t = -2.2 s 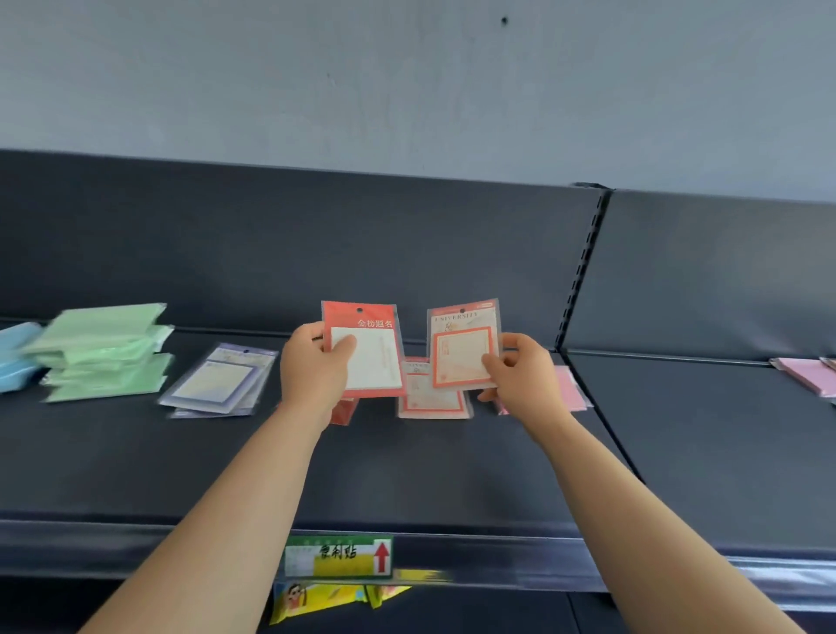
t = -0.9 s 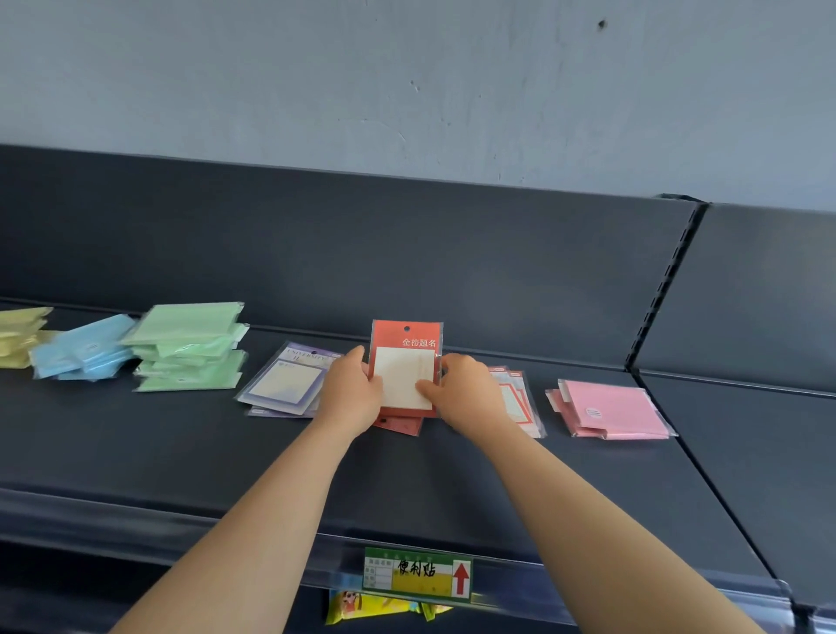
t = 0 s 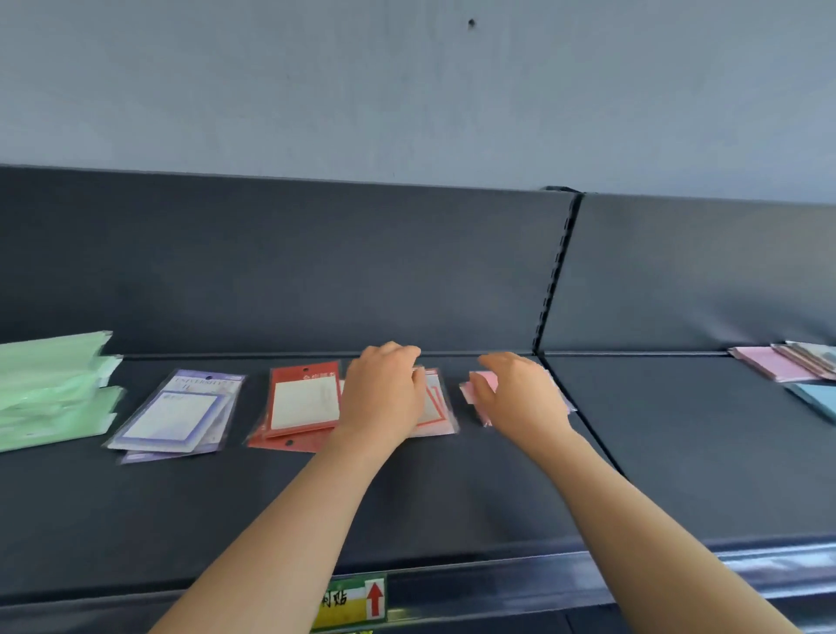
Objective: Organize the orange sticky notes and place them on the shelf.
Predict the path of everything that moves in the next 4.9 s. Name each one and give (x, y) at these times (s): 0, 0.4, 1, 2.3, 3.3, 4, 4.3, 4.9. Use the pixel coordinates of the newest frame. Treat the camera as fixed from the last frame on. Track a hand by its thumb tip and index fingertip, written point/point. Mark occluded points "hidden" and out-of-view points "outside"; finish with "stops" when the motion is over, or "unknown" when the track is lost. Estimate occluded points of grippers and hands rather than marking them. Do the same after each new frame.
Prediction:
orange-bordered sticky note pack: (803, 358) (803, 358) (803, 358) (790, 359) (720, 374) (595, 360) (514, 364) (457, 329)
orange-bordered sticky note pack: hidden (801, 361) (801, 361) (797, 355) (750, 378) (571, 344) (476, 359) (366, 357)
left hand: (416, 357)/(415, 344) (566, 358)/(560, 351) (729, 378)/(709, 375) (758, 348)/(747, 346) (733, 370)/(715, 363) (542, 340)/(543, 335) (448, 349)/(446, 342) (336, 378)/(334, 354)
right hand: (482, 373)/(489, 376) (617, 375)/(621, 375) (828, 399)/(824, 410) (817, 374)/(799, 356) (772, 386)/(782, 353) (643, 372)/(646, 336) (552, 380)/(572, 344) (488, 329)/(504, 310)

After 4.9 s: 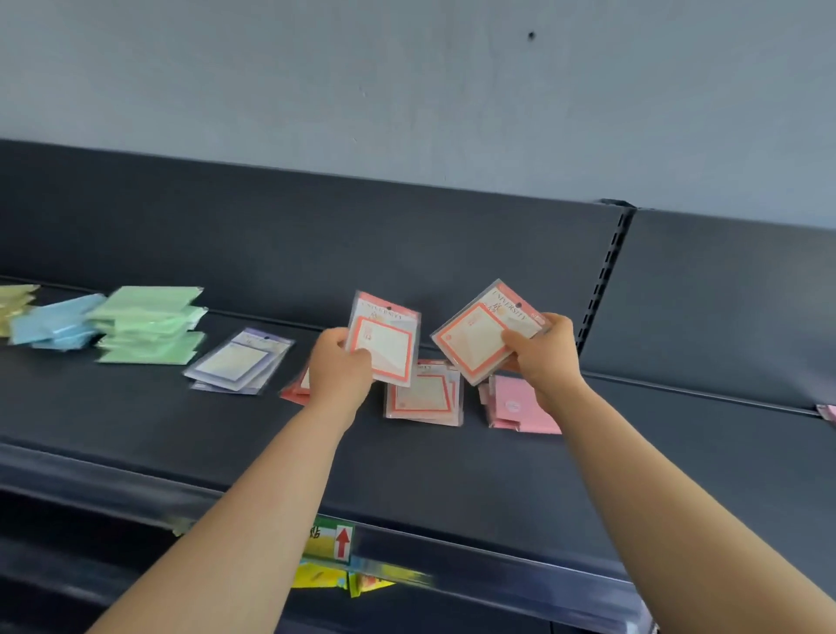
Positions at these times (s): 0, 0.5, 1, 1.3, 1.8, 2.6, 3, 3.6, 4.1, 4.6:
orange-bordered sticky note pack: (487, 332) (450, 365) (426, 386) stops
orange-bordered sticky note pack: (383, 339) (406, 377) (419, 406) (413, 403) (401, 397) hidden hidden hidden hidden hidden
blue sticky note pad: outside outside outside outside outside outside (799, 449) (787, 449) (747, 446) (604, 388)
pink sticky note pad: outside outside outside outside outside outside outside outside (807, 464) (671, 410)
left hand: (356, 353)/(359, 332) (374, 374)/(380, 389) (383, 368)/(390, 372) (435, 359)/(443, 349) (653, 413)/(644, 416) outside/(804, 436) (815, 443)/(755, 410) (800, 456)/(750, 424) (746, 453)/(726, 415) (588, 385)/(560, 349)
right hand: (510, 334)/(532, 318) (470, 353)/(480, 350) (453, 374)/(469, 377) (515, 384)/(516, 378) (737, 449)/(739, 448) outside outside outside (829, 469)/(835, 451) (703, 401)/(711, 373)

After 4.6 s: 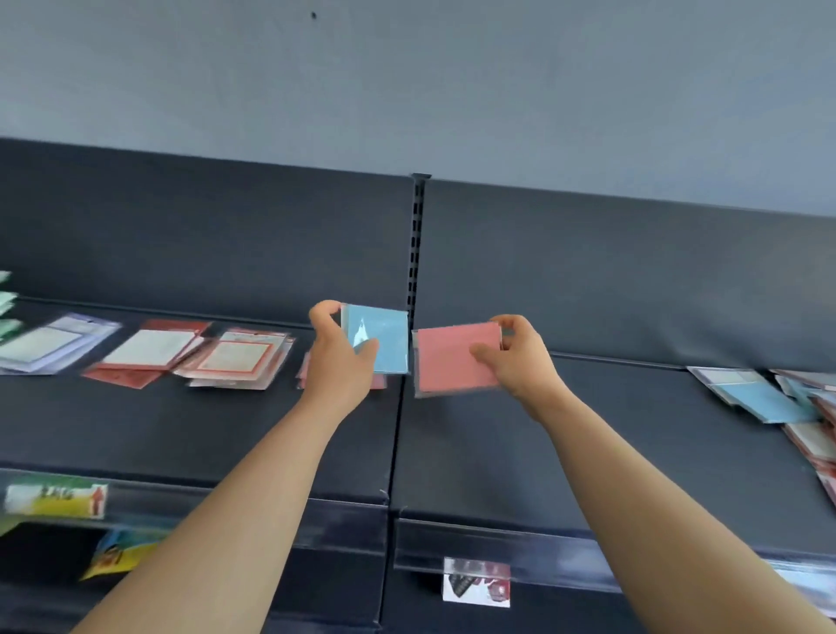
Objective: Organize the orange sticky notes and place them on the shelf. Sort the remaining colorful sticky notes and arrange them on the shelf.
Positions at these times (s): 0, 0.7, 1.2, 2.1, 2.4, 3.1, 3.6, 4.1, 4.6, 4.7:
blue sticky note pad: (376, 339) (230, 334) (165, 326) outside outside outside outside hidden hidden hidden
pink sticky note pad: (457, 358) (340, 357) stops
left hand: (364, 337)/(341, 306) (217, 331)/(207, 312) (147, 324)/(147, 305) outside outside outside outside (252, 362)/(255, 375) (449, 389)/(446, 386) (480, 388)/(477, 385)
right hand: (476, 346)/(489, 323) (372, 347)/(376, 350) (206, 324)/(224, 313) outside outside outside (16, 300)/(46, 298) (317, 390)/(334, 380) (507, 422)/(517, 404) (539, 424)/(547, 406)

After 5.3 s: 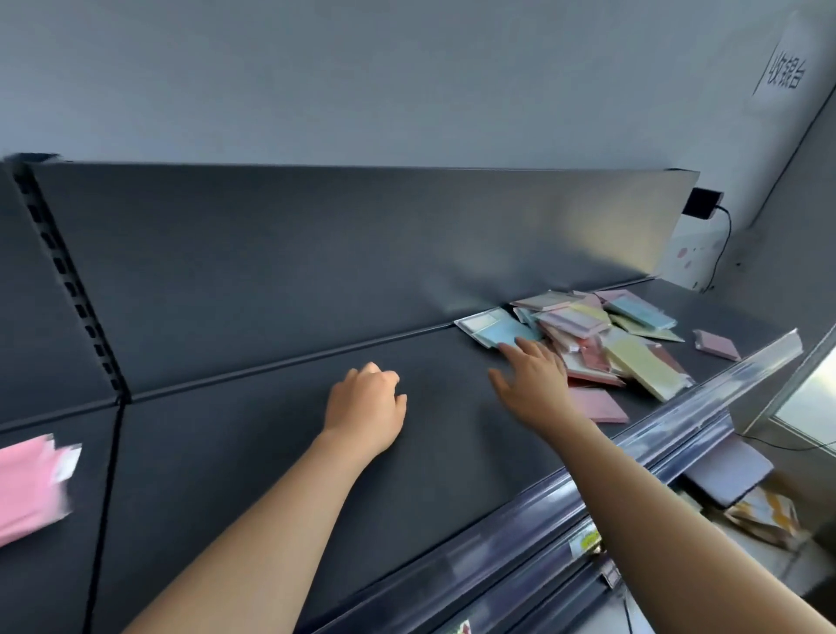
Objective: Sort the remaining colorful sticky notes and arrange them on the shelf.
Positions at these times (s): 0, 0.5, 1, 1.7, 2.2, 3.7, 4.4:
bunch of orange-bordered sticky note packs: hidden (575, 320) (503, 323) (350, 358) (322, 355) (26, 429) outside
red sticky note pack: hidden hidden (486, 350) (355, 398) (359, 382) (163, 396) outside
blue sticky note pad: (500, 329) (500, 329) (434, 336) hidden hidden (313, 372) (313, 372)
blue sticky note pad: hidden (533, 314) (464, 317) (351, 344) stops
bunch of red sticky note packs: (588, 362) (588, 362) (510, 372) (398, 421) (389, 417) stops
yellow sticky note pad: (645, 365) (664, 367) (604, 364) (430, 367) (451, 362) (476, 369) (476, 369)
pink sticky note pad: (598, 405) (598, 405) (543, 419) (506, 438) stops
red sticky note pack: hidden hidden hidden (413, 380) (422, 369) (433, 367) (433, 367)
left hand: (401, 387)/(391, 383) (484, 357)/(466, 350) (474, 344)/(452, 327) (341, 361)/(298, 374) (321, 367)/(290, 367) (21, 456)/outside outside
right hand: (490, 368)/(499, 340) (560, 344)/(578, 326) (515, 344)/(513, 326) (420, 349)/(403, 339) (457, 366)/(464, 377) (155, 424)/(149, 399) outside

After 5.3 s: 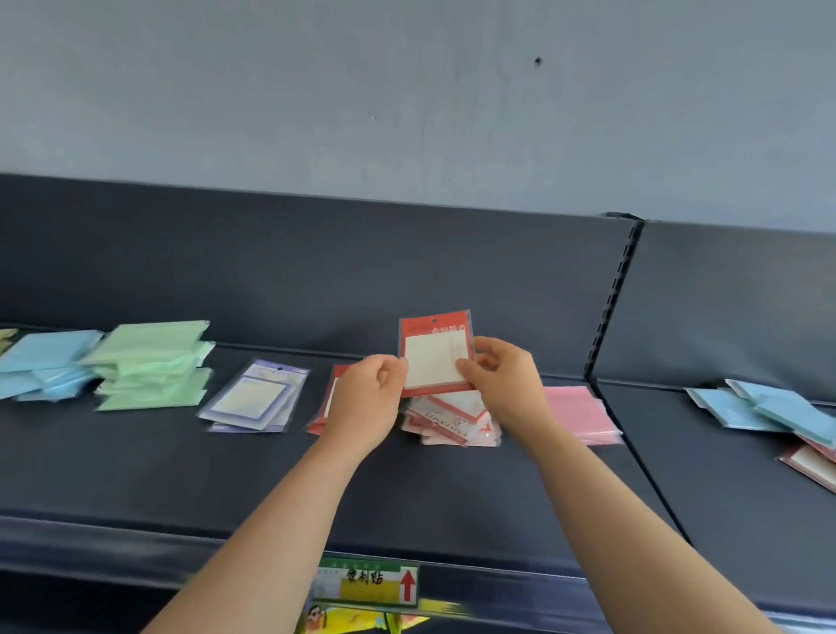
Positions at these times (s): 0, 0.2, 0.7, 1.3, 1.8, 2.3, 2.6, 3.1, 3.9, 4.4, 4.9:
red sticky note pack: (436, 353) (386, 362) (357, 395) stops
blue sticky note pad: (734, 409) (734, 409) (734, 409) (734, 409) (734, 409) (720, 406) (709, 407) (665, 394) (366, 407) (48, 474) outside
square blue sticky note pad: (802, 414) (802, 414) (802, 414) (802, 414) (802, 414) (781, 413) (783, 416) (720, 407) (426, 411) (162, 443) (57, 348)
left hand: (397, 358)/(401, 364) (353, 372)/(355, 362) (322, 398)/(314, 409) (481, 378)/(476, 370) (693, 419)/(673, 415) (741, 410)/(707, 405) (746, 424)/(697, 407) (663, 406)/(660, 388) (357, 435)/(364, 394) (30, 498)/(45, 459) outside
right hand: (464, 361)/(455, 349) (411, 376)/(407, 374) (382, 393)/(397, 402) (534, 393)/(537, 394) (772, 430)/(766, 424) (807, 428)/(815, 431) (800, 430)/(810, 412) (733, 417)/(738, 381) (432, 407)/(437, 384) (190, 418)/(196, 390) (94, 328)/(89, 328)

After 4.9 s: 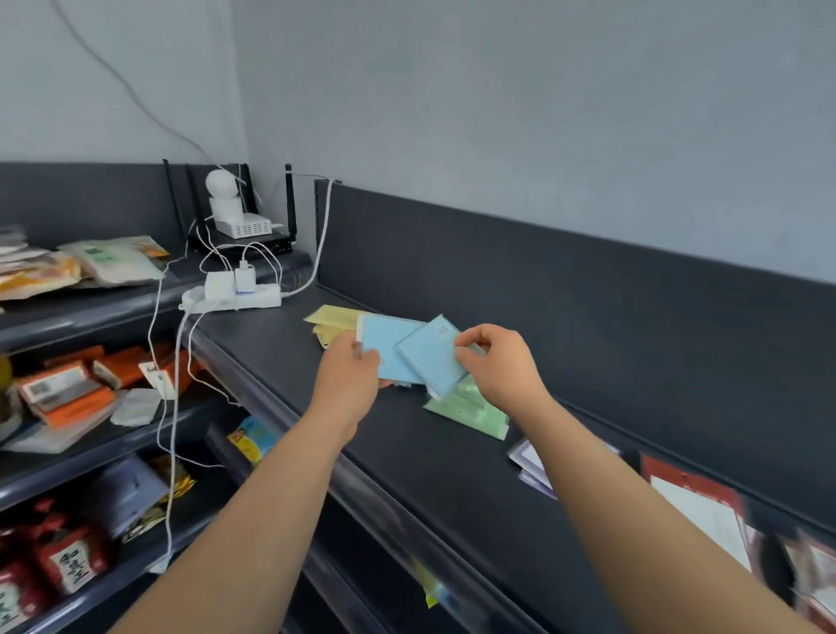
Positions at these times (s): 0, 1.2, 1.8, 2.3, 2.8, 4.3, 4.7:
blue sticky note pad: (387, 346) (371, 327) (371, 327) hidden hidden hidden hidden
square blue sticky note pad: (436, 354) (408, 334) (408, 334) hidden hidden hidden hidden
left hand: (368, 354)/(379, 342) (381, 307)/(390, 300) (497, 381)/(496, 389) outside outside unknown
right hand: (464, 345)/(458, 343) (435, 327)/(445, 331) (549, 420)/(558, 412) outside outside unknown

